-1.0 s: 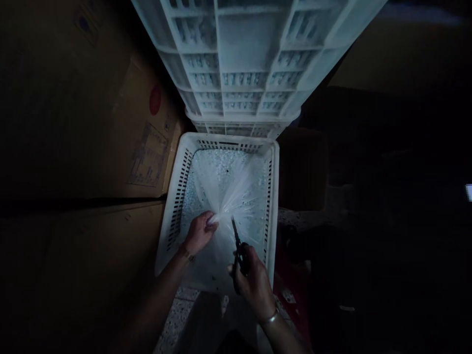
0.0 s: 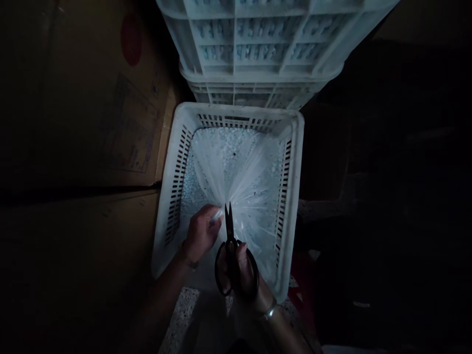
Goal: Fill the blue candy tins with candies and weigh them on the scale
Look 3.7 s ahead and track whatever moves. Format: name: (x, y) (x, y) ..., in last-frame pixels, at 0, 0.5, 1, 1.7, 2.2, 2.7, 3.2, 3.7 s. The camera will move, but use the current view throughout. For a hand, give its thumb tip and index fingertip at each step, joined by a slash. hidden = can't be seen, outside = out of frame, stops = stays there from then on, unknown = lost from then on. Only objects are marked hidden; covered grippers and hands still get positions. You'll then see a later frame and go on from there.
black scissors: (232, 248) (231, 254) (227, 249) (228, 253) (254, 253) (229, 249) outside hidden
large clear plastic bag: (232, 193) (232, 193) (230, 192) (230, 194) (230, 195) (197, 248) (269, 296) hidden
left hand: (221, 216)/(222, 220) (220, 216)/(222, 218) (220, 215)/(220, 223) (220, 216)/(222, 220) (223, 217)/(220, 219) (152, 239)/(163, 230) outside/(122, 315) unknown
right hand: (245, 242)/(218, 265) (242, 252)/(219, 281) (222, 250)/(219, 256) (225, 252)/(223, 265) (257, 264)/(241, 281) (232, 260)/(236, 247) outside unknown

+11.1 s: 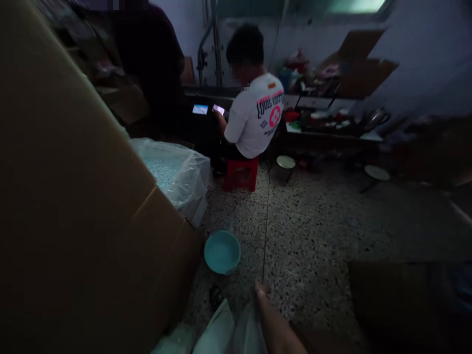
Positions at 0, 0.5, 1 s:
teal plastic basin: (222, 253) (236, 220) (247, 196)

